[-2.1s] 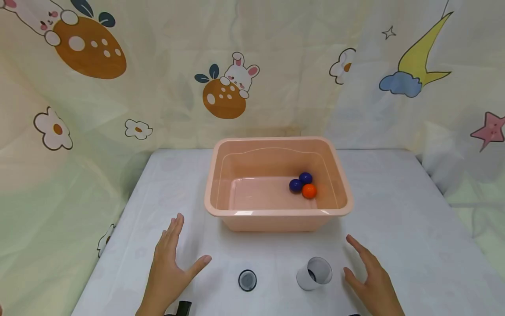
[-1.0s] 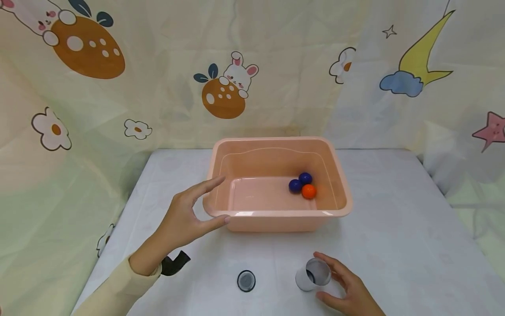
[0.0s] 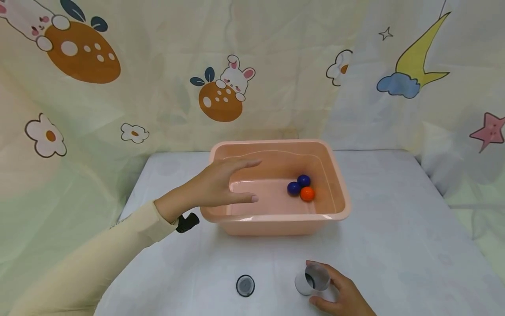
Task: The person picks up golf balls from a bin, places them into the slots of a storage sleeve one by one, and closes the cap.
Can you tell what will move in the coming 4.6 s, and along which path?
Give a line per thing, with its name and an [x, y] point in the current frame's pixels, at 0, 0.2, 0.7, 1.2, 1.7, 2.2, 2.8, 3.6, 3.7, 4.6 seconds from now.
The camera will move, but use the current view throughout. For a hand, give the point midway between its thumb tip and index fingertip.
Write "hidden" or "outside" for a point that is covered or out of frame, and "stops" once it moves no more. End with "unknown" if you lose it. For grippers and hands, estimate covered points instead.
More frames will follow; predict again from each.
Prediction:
clear plastic storage sleeve: [312, 280] [312, 280] [312, 280] [313, 280] [317, 277] [341, 267] [348, 265] [340, 258] [340, 259] [335, 256]
left hand: [260, 180] [267, 176] [275, 166] [298, 170] [302, 180] [304, 186] [309, 189] [289, 188] [289, 188] [296, 185]
right hand: [310, 280] [310, 281] [308, 282] [306, 282] [310, 282] [335, 275] [345, 270] [342, 268] stops

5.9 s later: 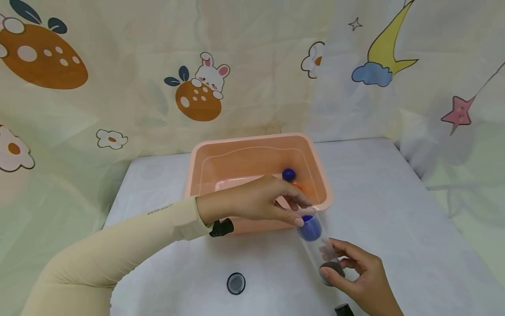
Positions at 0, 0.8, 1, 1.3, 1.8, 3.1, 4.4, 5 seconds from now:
blue golf ball: [309, 228] [335, 265] [338, 266] [341, 268] [343, 266] [342, 268] [342, 266] [343, 270]
orange golf ball: [297, 188] [297, 188] [297, 188] [297, 188] [297, 188] [298, 188] [294, 186] [293, 178]
clear plastic storage sleeve: [320, 246] [329, 249] [332, 251] [335, 252] stops
left hand: [309, 218] [299, 170] [296, 167] [297, 165] [299, 174] [303, 193] [300, 188] [300, 180]
right hand: [326, 256] [335, 259] [338, 260] [341, 262] [344, 260] [343, 264] stops

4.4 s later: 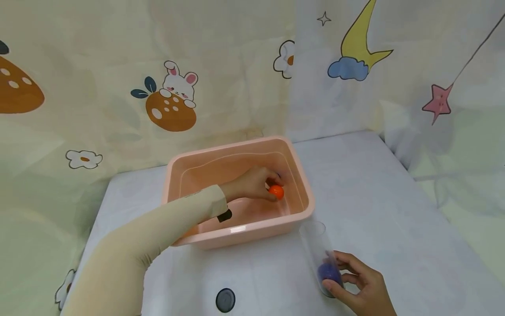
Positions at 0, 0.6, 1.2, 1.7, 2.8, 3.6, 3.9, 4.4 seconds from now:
blue golf ball: [329, 274] [330, 278] [328, 278] [326, 278] [313, 277] [316, 277] [317, 276] [321, 276]
orange golf ball: [276, 191] [271, 185] [268, 190] [276, 207] [287, 231] [306, 257] [308, 258] [313, 258]
clear plastic storage sleeve: [321, 258] [324, 261] [321, 261] [317, 261] [304, 259] [306, 258] [308, 258] [312, 257]
left hand: [283, 193] [279, 186] [279, 191] [285, 208] [296, 233] [292, 208] [284, 186] [281, 171]
right hand: [330, 268] [331, 271] [329, 272] [326, 273] [311, 271] [312, 268] [314, 268] [319, 270]

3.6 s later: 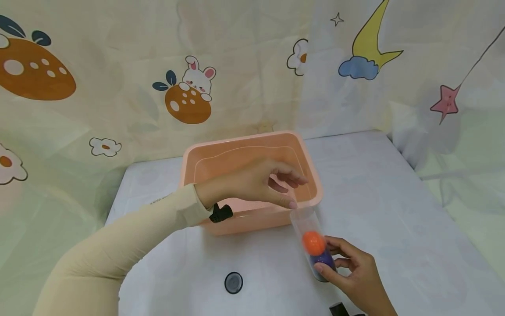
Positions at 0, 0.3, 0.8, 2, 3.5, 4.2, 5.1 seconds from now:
left hand: [302, 195] [295, 176] [292, 163] [290, 166] unknown
right hand: [318, 253] [320, 254] [325, 256] [328, 255] [325, 257] stops

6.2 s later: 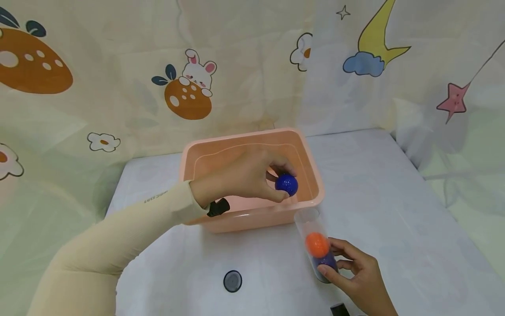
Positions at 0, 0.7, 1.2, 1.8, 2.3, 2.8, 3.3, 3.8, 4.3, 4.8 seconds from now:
blue golf ball: [325, 262] [320, 261] [321, 262] [313, 263] [283, 265] hidden hidden hidden hidden hidden
orange golf ball: [317, 245] [314, 243] [315, 244] [311, 246] [286, 254] [269, 256] [261, 254] [258, 254] [255, 256] hidden
blue golf ball: [286, 185] [298, 209] [308, 223] [308, 226] [288, 238] [273, 243] [263, 241] [261, 241] [259, 245] [254, 245]
clear plastic storage sleeve: [317, 245] [313, 243] [315, 244] [310, 245] [286, 250] [270, 251] [261, 249] [258, 248] [256, 251] [252, 250]
round black cap: [232, 281] [232, 281] [232, 281] [232, 281] [232, 281] [232, 281] [232, 281] [232, 281] [230, 276] [226, 260]
left hand: [294, 189] [306, 211] [312, 216] [284, 202] [241, 230] [223, 248] [227, 258] [233, 279] [229, 281] [225, 263]
right hand: [322, 255] [318, 253] [319, 253] [315, 254] [288, 258] [269, 256] [261, 253] [258, 253] [256, 255] [252, 255]

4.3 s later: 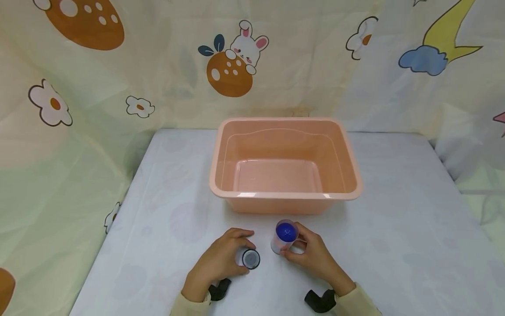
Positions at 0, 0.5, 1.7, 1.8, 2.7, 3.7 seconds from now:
round black cap: [251, 259] [252, 242] [269, 229] [273, 229] [279, 232] [279, 233]
left hand: [252, 263] [254, 245] [275, 229] [279, 230] [286, 237] [281, 243]

